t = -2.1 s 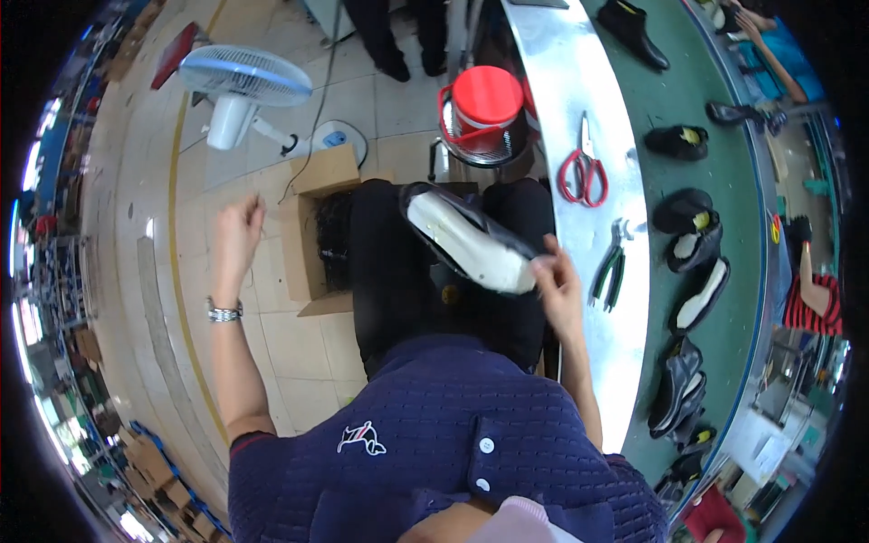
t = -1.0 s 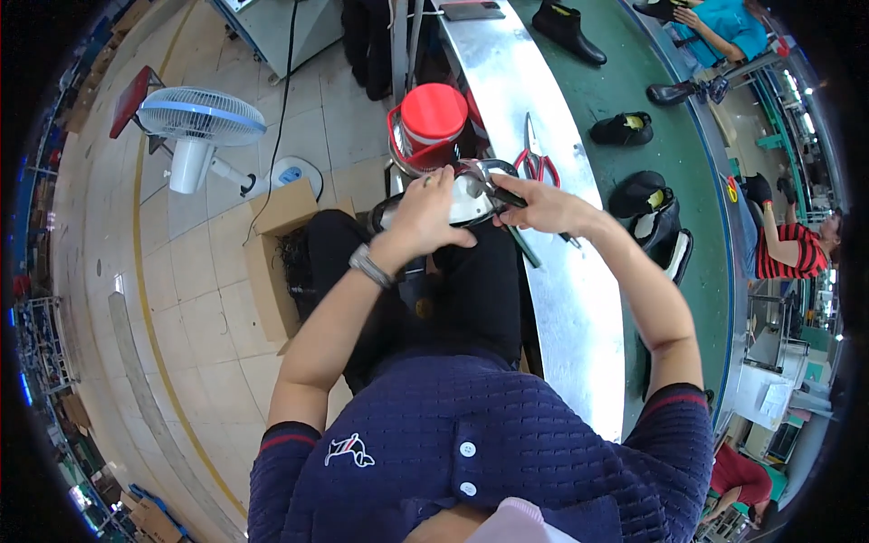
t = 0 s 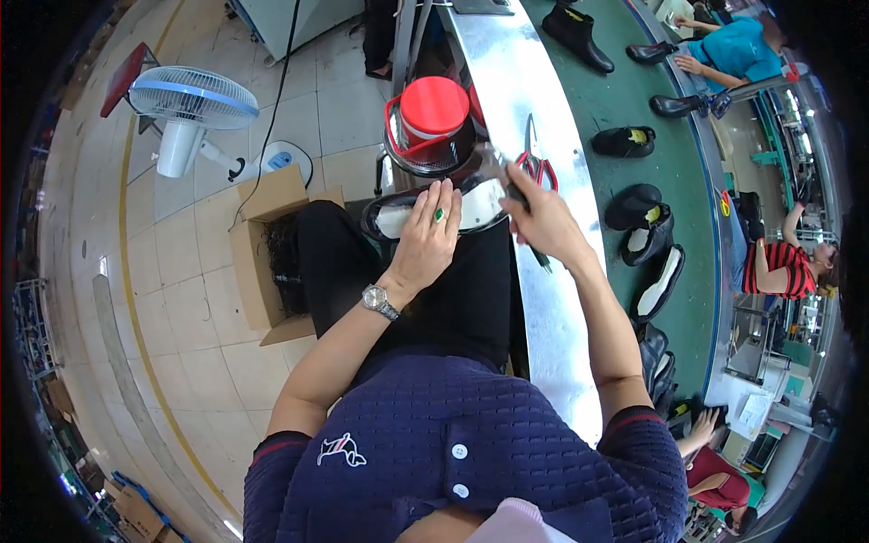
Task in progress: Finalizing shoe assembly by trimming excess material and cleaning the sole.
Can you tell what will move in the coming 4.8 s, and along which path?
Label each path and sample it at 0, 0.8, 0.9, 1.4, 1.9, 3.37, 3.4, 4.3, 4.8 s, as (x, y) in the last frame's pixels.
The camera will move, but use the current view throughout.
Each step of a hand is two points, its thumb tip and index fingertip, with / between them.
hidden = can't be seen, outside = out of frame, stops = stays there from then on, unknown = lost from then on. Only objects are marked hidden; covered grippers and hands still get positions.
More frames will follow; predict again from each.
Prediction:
black shoe with white insole: (448, 210) (441, 205) (445, 203) (443, 202) (451, 197) (388, 273) stops
green-handled pliers: (513, 194) (475, 197) (478, 183) (446, 180) (430, 187) (389, 295) (388, 292) (361, 252) (362, 279)
left hand: (454, 229)/(457, 193) (454, 222)/(456, 193) (455, 222)/(454, 191) (426, 225)/(426, 192) (406, 242)/(405, 194) (369, 253)/(381, 228) (372, 254)/(380, 227) (383, 281)/(372, 225) (348, 280)/(373, 251)
right hand: (508, 200)/(514, 162) (486, 220)/(486, 167) (482, 220)/(484, 169) (458, 215)/(463, 160) (445, 218)/(444, 170) (426, 309)/(390, 276) (430, 308)/(393, 275) (404, 264)/(365, 226) (404, 292)/(365, 254)

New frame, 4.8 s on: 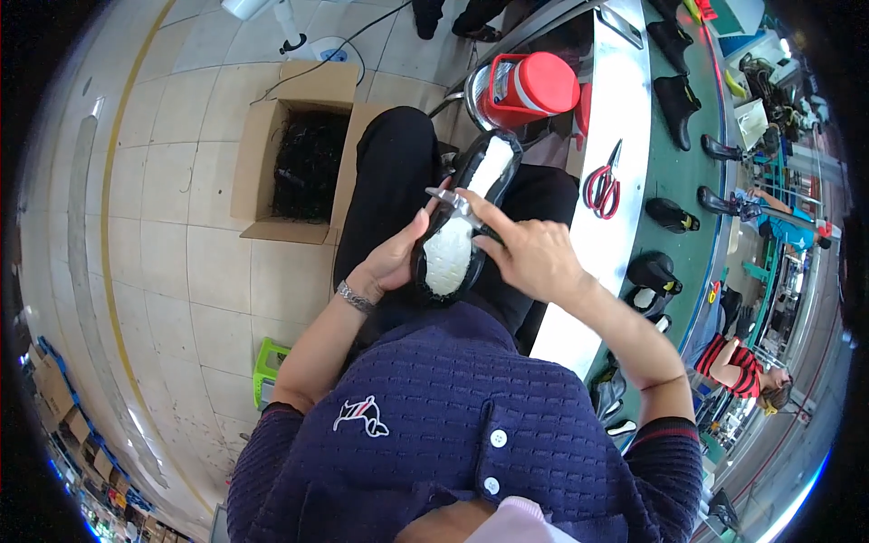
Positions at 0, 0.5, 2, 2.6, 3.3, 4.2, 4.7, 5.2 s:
black shoe with white insole: (466, 220) (472, 218) (466, 214) (467, 213) (478, 201) (629, 268) (635, 393) (624, 396)
black shoe with white insole: (653, 270) (653, 270) (653, 270) (653, 270) (653, 270) (653, 270) (653, 270) (653, 300)
green-handled pliers: (471, 216) (483, 260) (429, 290) (442, 268) (597, 217) (589, 266) stops
left hand: (424, 207)/(448, 188) (430, 215)/(450, 191) (448, 287)/(448, 237) (452, 296)/(459, 271) (495, 259)/(491, 152) (604, 272)/(619, 201) (546, 239)/(557, 210) (541, 244)/(554, 221)
right hand: (488, 245)/(469, 190) (518, 271)/(449, 252) (483, 292)/(419, 265) (479, 278)/(445, 227) (572, 231)/(599, 200) (639, 311)/(663, 305) (642, 385)/(645, 388) (668, 301)/(665, 308)

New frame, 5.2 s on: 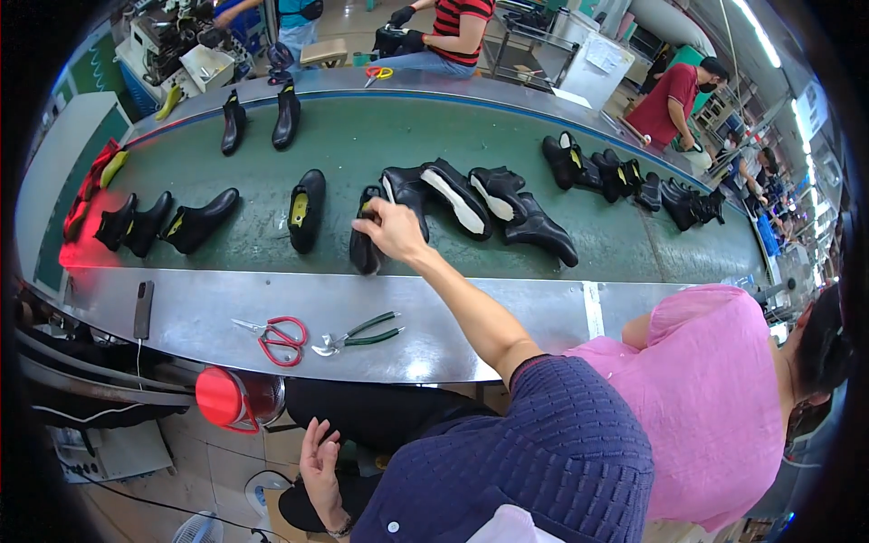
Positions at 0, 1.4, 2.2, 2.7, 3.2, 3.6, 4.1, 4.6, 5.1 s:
black shoe with white insole: (367, 232) (301, 474) (340, 507) (336, 511) (337, 514) (336, 509) (335, 509) (343, 506) (351, 502)
green-handled pliers: (356, 335) (356, 335) (361, 335) (357, 342) (352, 343) (351, 343) (350, 343) (339, 414) (325, 493)
left hand: (331, 442)/(313, 419) (358, 494)/(286, 485) (319, 511)/(321, 505) outside (302, 532)/(303, 541) (296, 523)/(297, 532) (302, 523)/(301, 531) (289, 503)/(276, 496) (291, 493)/(279, 481)
right hand: (356, 226)/(369, 218) (354, 482)/(302, 474) (385, 349)/(367, 320) (375, 356)/(359, 331) (360, 358)/(348, 337) (357, 355)/(346, 337) (355, 355)/(345, 336) (326, 424)/(315, 409) (332, 499)/(306, 484)

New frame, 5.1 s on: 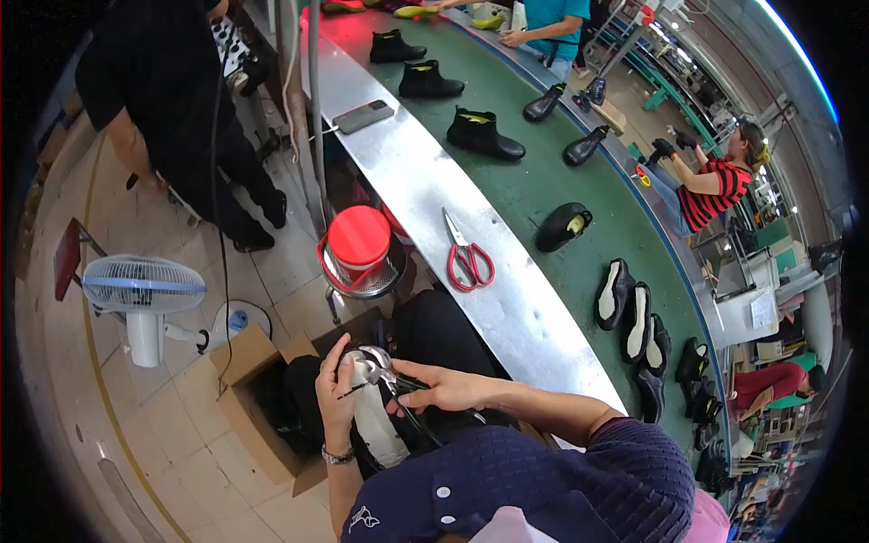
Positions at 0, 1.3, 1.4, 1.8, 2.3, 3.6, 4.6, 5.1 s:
black shoe with white insole: (377, 414) (375, 400) (374, 399) (375, 399) (378, 399) (389, 391) stops
green-handled pliers: (396, 391) (393, 365) (382, 354) (362, 327) (357, 356) (497, 358) stops
red-handled scissors: (464, 255) (464, 255) (464, 255) (464, 255) (464, 255) (474, 293) (466, 367) (472, 275)
thin black tie strip: (360, 387) (368, 378) (368, 380) (367, 378) (363, 373) (373, 371) (360, 370) (216, 509)
left hand: (347, 358)/(346, 339) (353, 342)/(356, 330) (355, 343)/(355, 331) (353, 348)/(352, 329) (351, 361)/(340, 335) (398, 402)/(372, 384) (380, 381)/(352, 366) (234, 455)/(224, 442)
right hand: (401, 401)/(380, 368) (410, 375)/(391, 338) (410, 364)/(382, 318) (388, 349)/(359, 304) (390, 355)/(356, 320) (478, 300)/(475, 300) (473, 368)/(486, 382) (486, 281)/(492, 266)

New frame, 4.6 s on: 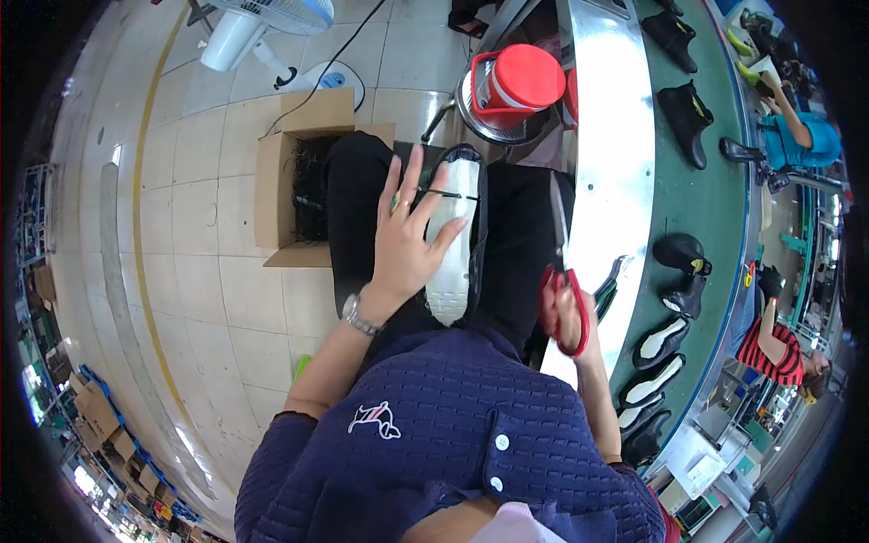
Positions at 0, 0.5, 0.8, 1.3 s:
black shoe with white insole: (454, 236) (457, 236) (457, 236) (526, 174)
green-handled pliers: (607, 288) (607, 288) (612, 290) (629, 289)
red-handled scissors: (562, 278) (599, 201) stops
thin black tie strip: (448, 194) (161, 258) hidden hidden
left hand: (460, 221)/(443, 184) (237, 194)/(235, 170) (334, 190)/(317, 160) (548, 172)/(550, 147)
right hand: (555, 283)/(547, 304) (600, 217)/(612, 211) (603, 258)/(626, 251) (617, 269)/(625, 261)

